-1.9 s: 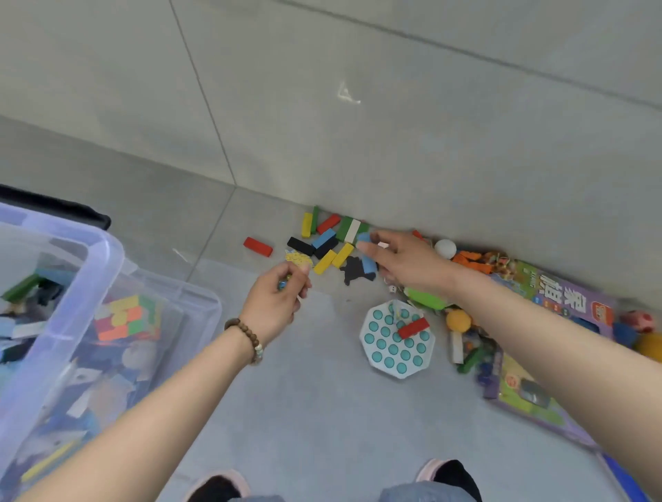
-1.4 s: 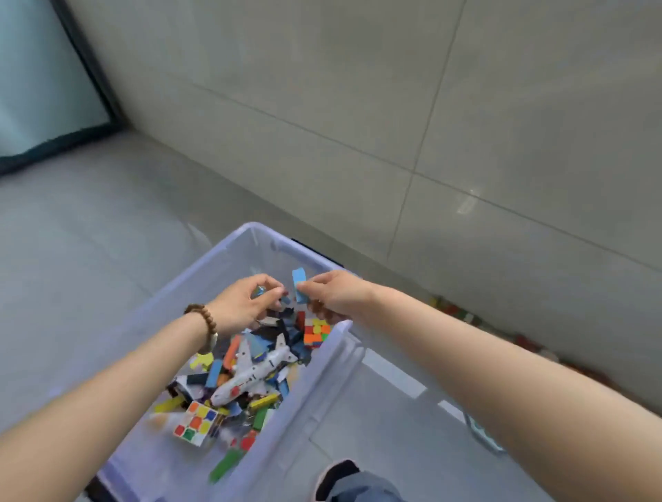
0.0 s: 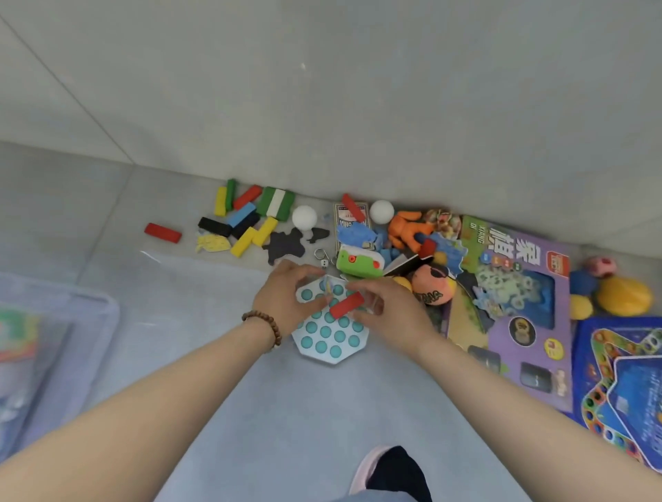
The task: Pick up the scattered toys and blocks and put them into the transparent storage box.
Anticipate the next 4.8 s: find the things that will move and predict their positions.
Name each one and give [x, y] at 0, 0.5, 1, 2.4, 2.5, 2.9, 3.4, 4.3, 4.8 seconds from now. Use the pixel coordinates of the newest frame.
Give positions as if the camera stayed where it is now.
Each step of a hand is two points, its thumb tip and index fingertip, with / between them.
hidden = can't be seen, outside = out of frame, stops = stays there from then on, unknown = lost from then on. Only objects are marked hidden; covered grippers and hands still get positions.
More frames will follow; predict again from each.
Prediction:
red block: [346, 304] [364, 290] hidden hidden hidden hidden hidden hidden hidden
white and teal pop-it toy: [330, 322] [330, 322] [330, 322] [338, 320] [337, 324] [224, 190] outside stops
green and white toy with red buttons: [360, 261] [360, 261] [360, 261] [360, 261] [360, 261] [360, 261] [360, 261] [360, 261] [319, 276]
left hand: [329, 295]/[326, 270] [323, 284]/[316, 280] unknown
right hand: [349, 309]/[344, 283] [356, 299]/[368, 290] unknown

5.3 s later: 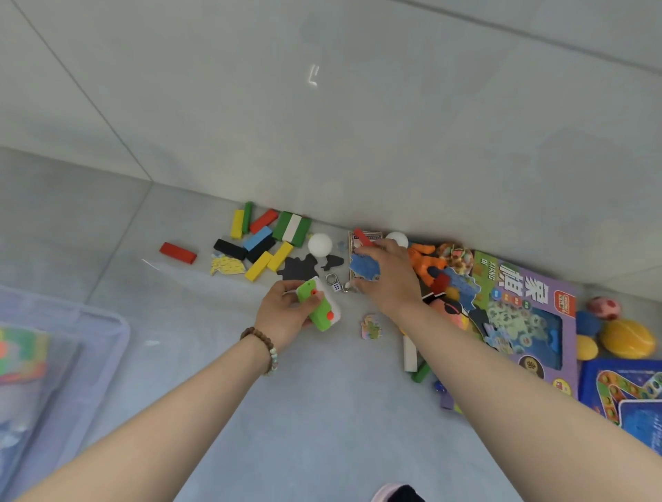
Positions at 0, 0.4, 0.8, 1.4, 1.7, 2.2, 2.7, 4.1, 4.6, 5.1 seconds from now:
green and white toy with red buttons: [319, 303] [310, 301] [147, 251] hidden hidden hidden hidden hidden hidden hidden
blue puzzle piece with black back: [364, 266] [368, 261] [214, 233] outside hidden hidden hidden hidden hidden hidden
red block: [363, 238] [366, 247] [208, 172] outside hidden hidden hidden hidden hidden hidden
yellow puzzle piece: [228, 266] [228, 266] [228, 266] [228, 266] [228, 266] [228, 266] [229, 270] [194, 289] [212, 289] hidden
large black puzzle piece: [298, 269] [298, 269] [298, 269] [298, 269] [298, 269] [298, 269] [299, 272] [212, 278] [218, 280] [214, 275]
yellow block: [258, 266] [258, 266] [258, 266] [258, 266] [258, 266] [258, 266] [258, 266] [277, 266] [212, 266] [196, 255]
yellow block: [279, 256] [279, 256] [279, 256] [279, 256] [279, 256] [279, 256] [279, 256] hidden [235, 290] [209, 282]
left hand: [320, 293]/[306, 285] [312, 289]/[299, 280] [144, 228]/[138, 212] unknown
right hand: [352, 278]/[355, 246] [368, 259]/[365, 252] [226, 192]/[249, 169] outside [75, 271]/[148, 231] [289, 274]/[299, 247] [295, 276]/[291, 251] [269, 269]/[277, 259] [212, 267]/[212, 253] [260, 255]/[259, 216]

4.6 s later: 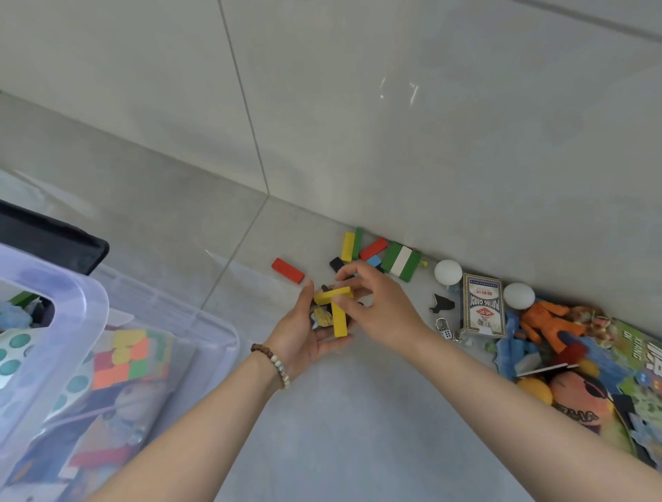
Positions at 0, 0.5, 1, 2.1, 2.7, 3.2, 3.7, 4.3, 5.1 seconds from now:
large black puzzle piece: [327, 306] [323, 300] [306, 310] [316, 319] outside hidden hidden hidden hidden
yellow block: [333, 296] [312, 279] [294, 289] [303, 297] outside hidden hidden hidden hidden
yellow block: [339, 318] [314, 305] [297, 316] [304, 325] outside hidden hidden hidden hidden
bunch of red, blue and black blocks: [373, 257] [373, 257] [361, 291] [382, 320] outside hidden hidden hidden hidden
orange ping-pong ball: [534, 391] [534, 391] [534, 391] [534, 391] [534, 391] [534, 391] [534, 391] [523, 389] outside
pink printed ball: [580, 398] [580, 398] [580, 398] [580, 398] [580, 398] [580, 398] [580, 398] [572, 394] outside
black puzzle piece with white edge: [545, 365] [545, 365] [545, 365] [545, 365] [545, 365] [545, 365] [545, 365] [540, 359] outside
large blue puzzle piece: hidden hidden hidden hidden hidden hidden [655, 394] outside outside
left hand: [314, 280]/[346, 293] [311, 277]/[320, 276] [293, 287]/[304, 286] [302, 295]/[312, 295] outside outside [521, 432]/[487, 372] [534, 410]/[535, 373] outside
right hand: [332, 297]/[335, 282] [370, 287]/[372, 244] [351, 309]/[350, 258] [369, 298]/[375, 301] outside [263, 409]/[315, 280] [649, 478]/[656, 413] [557, 412]/[577, 366] unknown

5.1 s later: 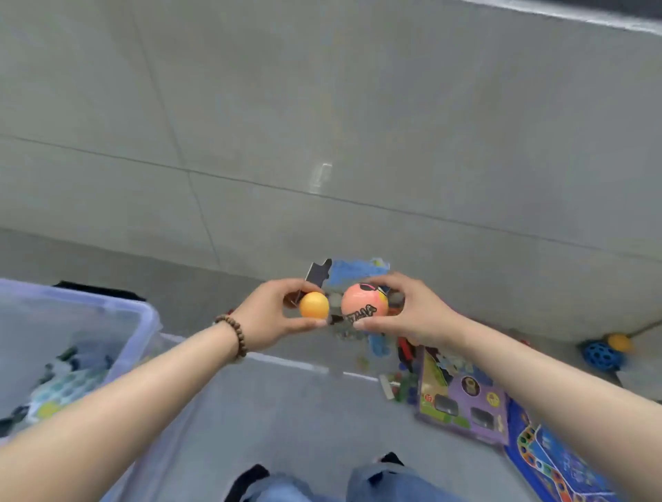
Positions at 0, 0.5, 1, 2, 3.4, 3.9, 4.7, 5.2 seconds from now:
orange ping-pong ball: [314, 306] outside hidden hidden hidden hidden hidden hidden
pink printed ball: [364, 304] [58, 363] [94, 362] stops
black puzzle piece with white edge: [318, 274] outside hidden hidden hidden hidden hidden hidden
large blue puzzle piece: [355, 272] outside outside hidden hidden hidden hidden hidden
white block: [386, 387] [386, 387] [386, 387] [384, 384] [341, 360] [345, 353] hidden hidden
small colorful puzzle piece: [363, 363] [363, 363] [363, 363] [362, 363] [346, 363] hidden hidden hidden
long light blue puzzle piece: [379, 344] [379, 344] [379, 344] [379, 344] [372, 338] [340, 350] [305, 322] [2, 320]
playing card box: [357, 314] [357, 314] [357, 314] [357, 314] [357, 314] [357, 314] [352, 303] [106, 292]
left hand: [326, 325]/[324, 299] outside [261, 325]/[249, 283] [365, 366]/[363, 353] [339, 345]/[351, 347] [340, 333]/[352, 334] [311, 306]/[315, 306] [37, 298]/[48, 295]
right hand: [354, 327]/[356, 287] outside/[36, 331] [343, 335]/[348, 301] [378, 385]/[384, 380] [364, 341]/[368, 351] [358, 318]/[358, 328] [348, 305]/[353, 303] [39, 308]/[37, 308]

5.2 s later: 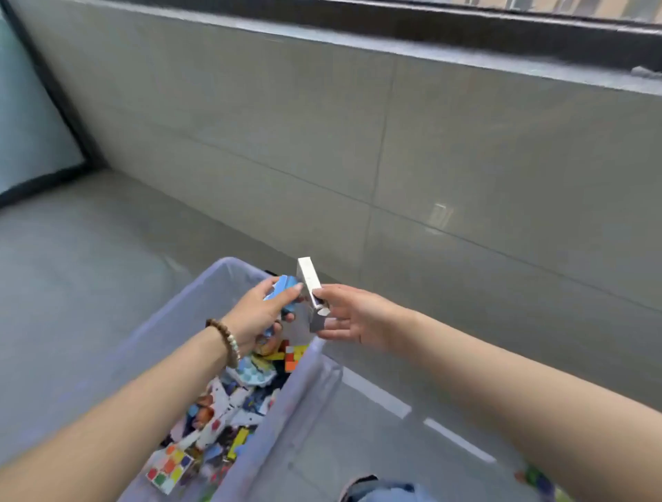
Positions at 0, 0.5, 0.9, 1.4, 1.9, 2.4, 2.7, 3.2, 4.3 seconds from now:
playing card box: [312, 290] [247, 362] [247, 362] hidden hidden hidden hidden hidden hidden
handful of colored marbles: [520, 459] [520, 459] [520, 459] [520, 459] [508, 452] [492, 423] [481, 426] [485, 421] [464, 392]
left hand: [302, 287]/[302, 286] [302, 292]/[302, 287] [482, 387]/[475, 387] [520, 489]/[526, 468] [510, 457]/[511, 455] [493, 409]/[503, 419] [481, 412]/[495, 418] [482, 405]/[495, 414] [463, 374]/[472, 383]
right hand: [313, 296]/[307, 295] [385, 333]/[382, 329] [535, 442]/[528, 433] [538, 468]/[536, 458] [549, 466]/[548, 453] [523, 443]/[520, 434] [523, 447]/[516, 440] [505, 408]/[508, 401] [510, 403]/[517, 397]

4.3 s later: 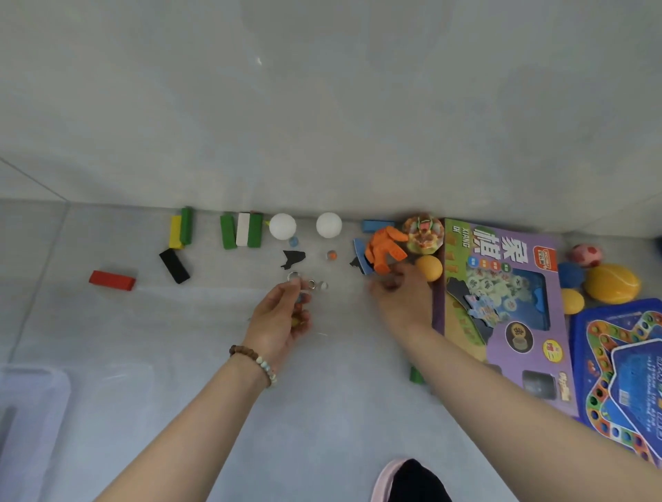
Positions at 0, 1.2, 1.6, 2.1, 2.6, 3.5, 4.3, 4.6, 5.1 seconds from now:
handful of colored marbles: [297, 316] [237, 298] [232, 305] [229, 304] [237, 306] [236, 302] [235, 308] [230, 314] [236, 313]
metal keychain with die: [308, 284] [308, 284] [301, 285] [297, 271] [323, 263] [357, 252] hidden hidden hidden
small black-backed puzzle piece: [293, 259] [293, 259] [293, 259] [293, 259] [293, 259] [293, 259] [293, 259] [293, 259] [287, 274]
light blue marble: [294, 241] [294, 241] [294, 241] [294, 241] [294, 241] [294, 241] [297, 241] [303, 253] [314, 274]
left hand: [296, 277]/[312, 286] [229, 267]/[249, 273] [225, 274]/[243, 281] [224, 273]/[240, 282] [234, 274]/[250, 285] [234, 270]/[251, 281] [233, 275]/[252, 287] [229, 281]/[246, 292] [234, 280]/[250, 292]
right hand: [376, 279]/[384, 264] [290, 281]/[291, 267] [288, 282]/[286, 270] [282, 246]/[273, 261] [334, 236]/[321, 255] [332, 239]/[336, 246] [283, 243]/[295, 234] [303, 248]/[302, 257] [287, 268]/[294, 256]

